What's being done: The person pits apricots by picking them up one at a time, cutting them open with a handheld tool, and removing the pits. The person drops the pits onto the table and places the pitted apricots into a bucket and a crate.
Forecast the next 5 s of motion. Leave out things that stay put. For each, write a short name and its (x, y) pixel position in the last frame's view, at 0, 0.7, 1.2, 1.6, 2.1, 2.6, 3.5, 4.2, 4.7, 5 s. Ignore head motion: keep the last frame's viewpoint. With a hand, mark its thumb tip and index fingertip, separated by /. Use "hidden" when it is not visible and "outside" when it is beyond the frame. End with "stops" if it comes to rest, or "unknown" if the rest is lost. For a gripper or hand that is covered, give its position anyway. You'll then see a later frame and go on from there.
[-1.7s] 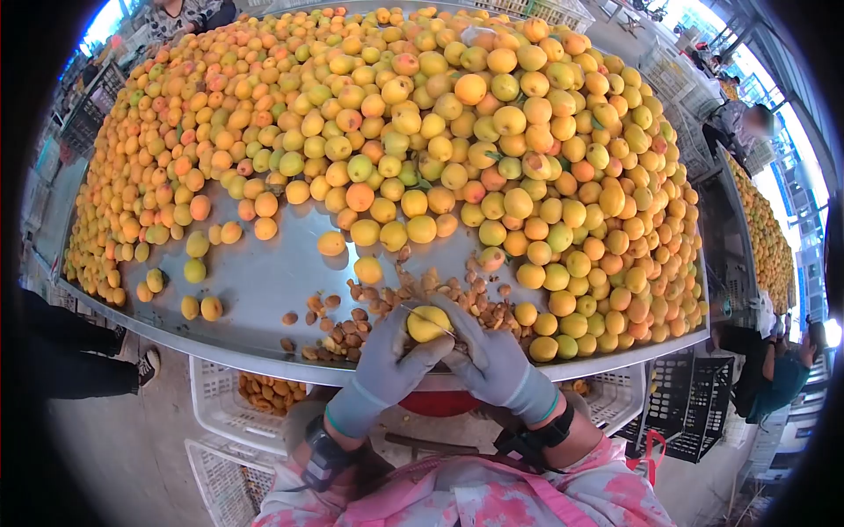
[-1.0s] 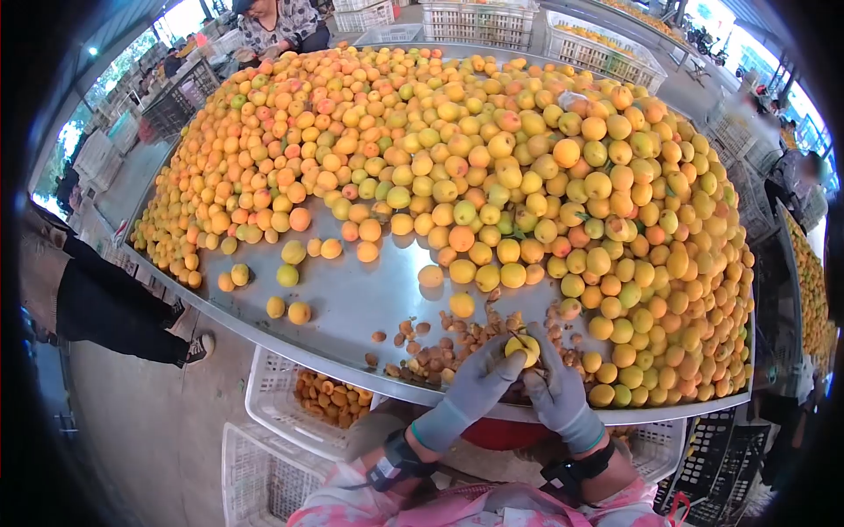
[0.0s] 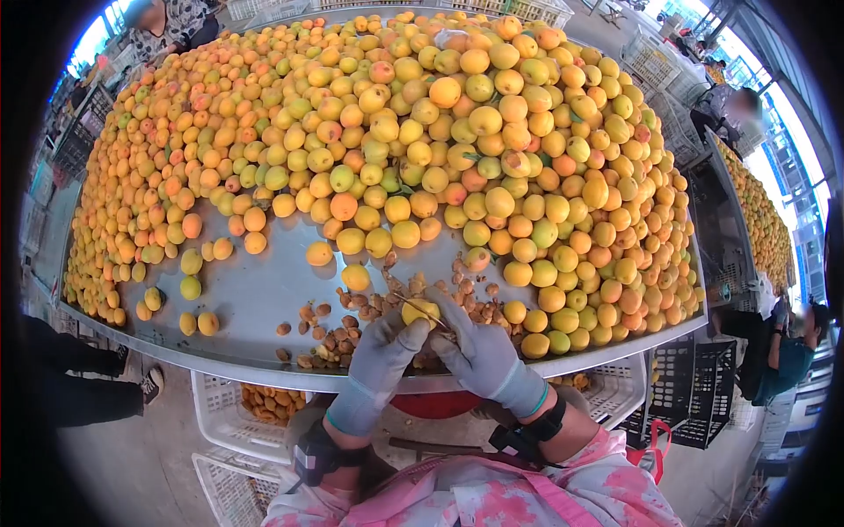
red-handled curved pitting knife: (442, 327) (429, 332) (437, 343) (474, 308) (474, 315) (477, 308) (467, 309) (469, 308) (473, 304) (483, 301)
yellow apricot: (419, 314) (406, 321) (418, 335) (427, 330) (424, 323) (432, 325) (412, 317) (433, 322) (435, 330) (437, 330)
left hand: (428, 320)/(431, 301) (428, 329)/(413, 308) (439, 344)/(425, 326) (440, 346)/(440, 314) (412, 333)/(431, 296) (442, 348)/(431, 295) (430, 332)/(416, 292) (449, 349)/(435, 296) (419, 325)/(432, 296) (431, 335)/(441, 305)
right hand: (435, 345)/(439, 285) (423, 354)/(427, 292) (447, 361)/(435, 316) (459, 325)/(462, 283) (455, 335)/(457, 288) (454, 320)/(452, 286) (464, 311)/(448, 285) (450, 326)/(448, 292) (452, 323)/(460, 277) (464, 310)/(468, 273)

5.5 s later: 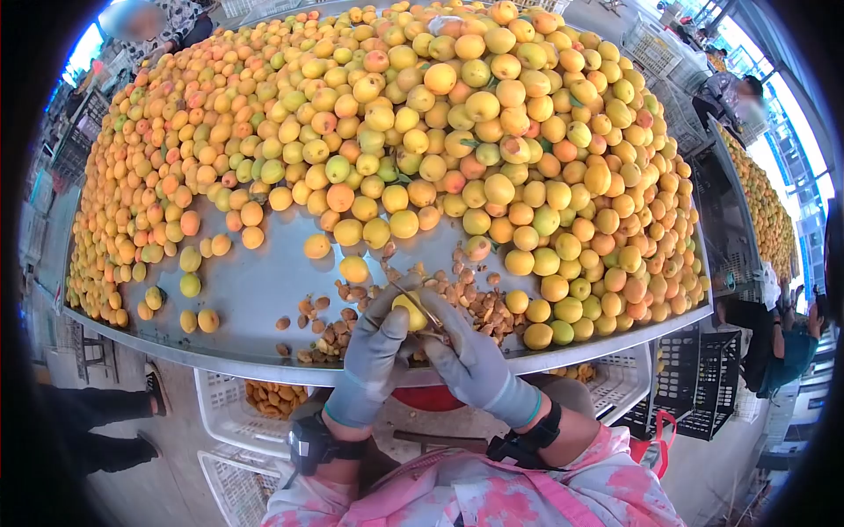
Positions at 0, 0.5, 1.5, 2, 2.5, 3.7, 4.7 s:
left hand: (396, 312)/(412, 283) (402, 307)/(408, 274) (419, 320)/(413, 292) (414, 315)/(410, 300) (425, 322)/(411, 308) (431, 322)/(422, 309) (430, 326)/(424, 307)

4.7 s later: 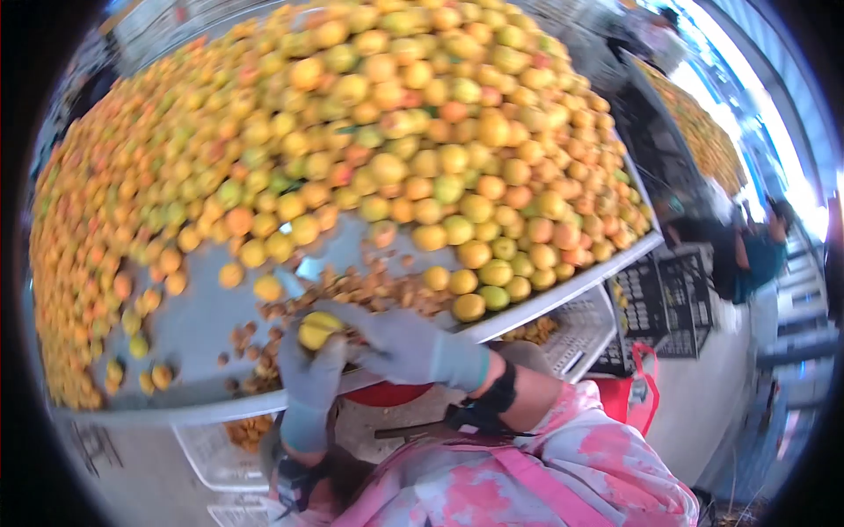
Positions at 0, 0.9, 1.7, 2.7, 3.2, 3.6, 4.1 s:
red-handled curved pitting knife: (339, 332) (342, 334) (353, 325) (359, 327) (437, 283) (585, 337) (544, 329)
yellow apricot: (319, 329) (334, 335) (337, 325) (348, 328) (337, 321) (353, 323) (371, 332)
left hand: (337, 331)/(330, 312) (348, 336)/(349, 322) (355, 333)/(351, 318) (362, 340)/(359, 336) (365, 336)/(351, 287) (369, 340)/(352, 291) (392, 349)/(373, 304)
right hand: (353, 349)/(328, 298) (364, 349)/(335, 304) (365, 340)/(336, 295) (367, 344)/(338, 308) (425, 296)/(412, 247) (573, 340)/(573, 306) (530, 341)/(535, 291)

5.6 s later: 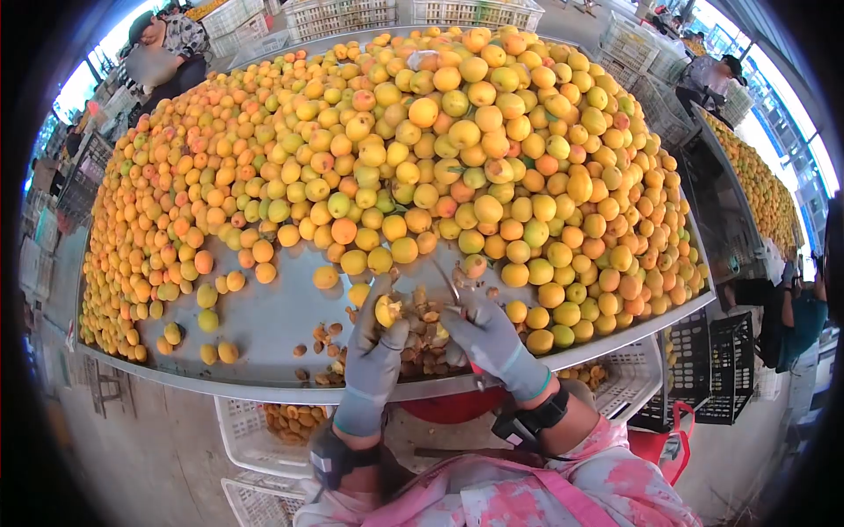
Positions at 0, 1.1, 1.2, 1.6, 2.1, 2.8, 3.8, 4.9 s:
red-handled curved pitting knife: (458, 307) (493, 260) (494, 257) (500, 280) (490, 319) (471, 301) (483, 283) (400, 388)
yellow apricot: (388, 311) (418, 321) (417, 320) (421, 329) (420, 338) (425, 344) (443, 347) hidden
left hand: (402, 318)/(385, 279) (428, 328)/(422, 295) (427, 328)/(421, 295) (433, 337)/(432, 310) (440, 342)/(431, 319) (452, 350)/(441, 326) (443, 350)/(434, 316) (429, 394)/(428, 370)
right hand: (448, 314)/(436, 296) (466, 257)/(461, 235) (462, 253)/(454, 232) (475, 267)/(459, 245) (458, 315)/(455, 305) (440, 314)/(444, 281) (468, 275)/(453, 299) (394, 403)/(386, 384)

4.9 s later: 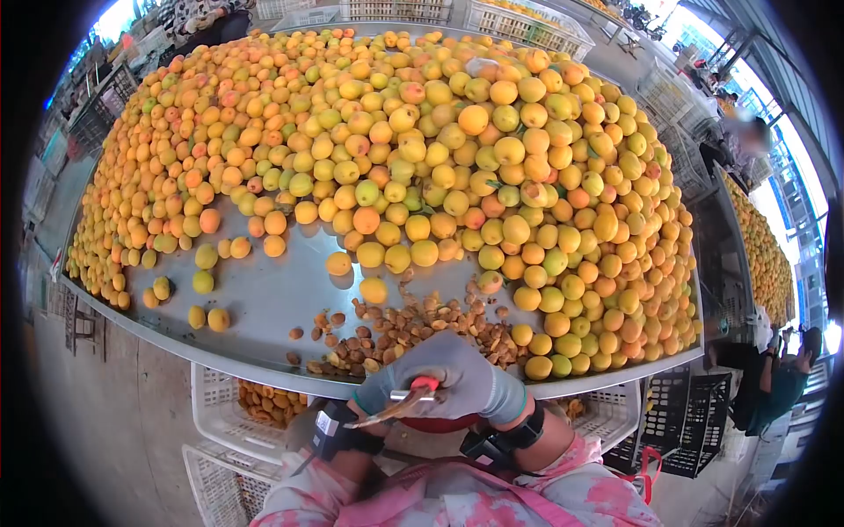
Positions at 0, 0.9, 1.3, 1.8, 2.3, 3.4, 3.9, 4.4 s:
red-handled curved pitting knife: (414, 394) (463, 309) (461, 308) (466, 307) (459, 308) (481, 292) (465, 310) (463, 306)
left hand: (435, 403)/(440, 379) (453, 349)/(438, 295) (449, 353)/(436, 304) (451, 350)/(437, 310) (451, 353)/(432, 308) (440, 342)/(429, 294) (443, 351)/(436, 298) (439, 342)/(421, 289)
right hand: (406, 409)/(400, 388) (447, 315)/(446, 304) (442, 323)/(435, 314) (448, 322)/(439, 318) (444, 318)/(437, 315) (469, 305)/(450, 309) (447, 320)/(446, 329) (444, 317)/(439, 312)

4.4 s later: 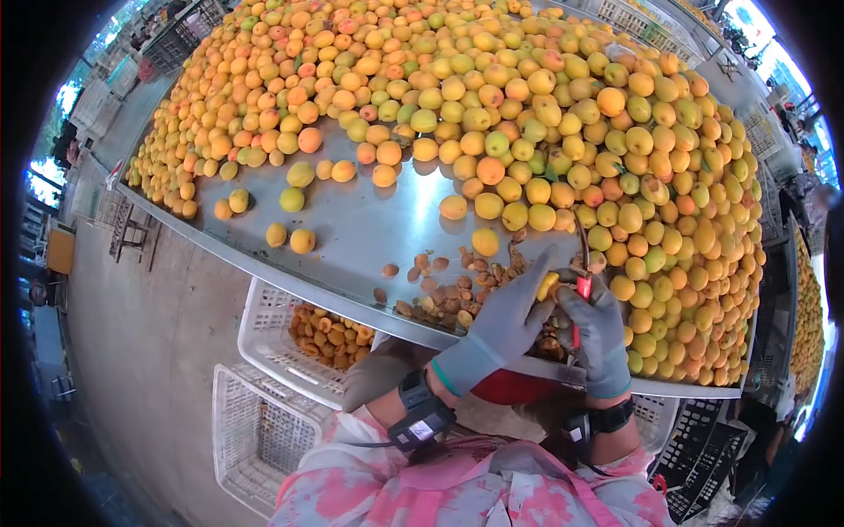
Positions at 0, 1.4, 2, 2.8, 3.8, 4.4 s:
red-handled curved pitting knife: (584, 278) (691, 338) (628, 276) (647, 258) (665, 452) (642, 466)
green apricot: (633, 361) (633, 361) (592, 273) (616, 252) (632, 416) (638, 433)
left hand: (549, 309)/(549, 250) (554, 295)/(562, 266) (549, 274)/(551, 249) (556, 277)/(557, 254) (498, 259)/(494, 238) (516, 277)/(502, 251)
right hand: (565, 284)/(558, 278) (681, 338)/(676, 330) (617, 280)/(616, 279) (629, 255)/(641, 245) (679, 445)/(659, 440) (663, 457)/(657, 447)

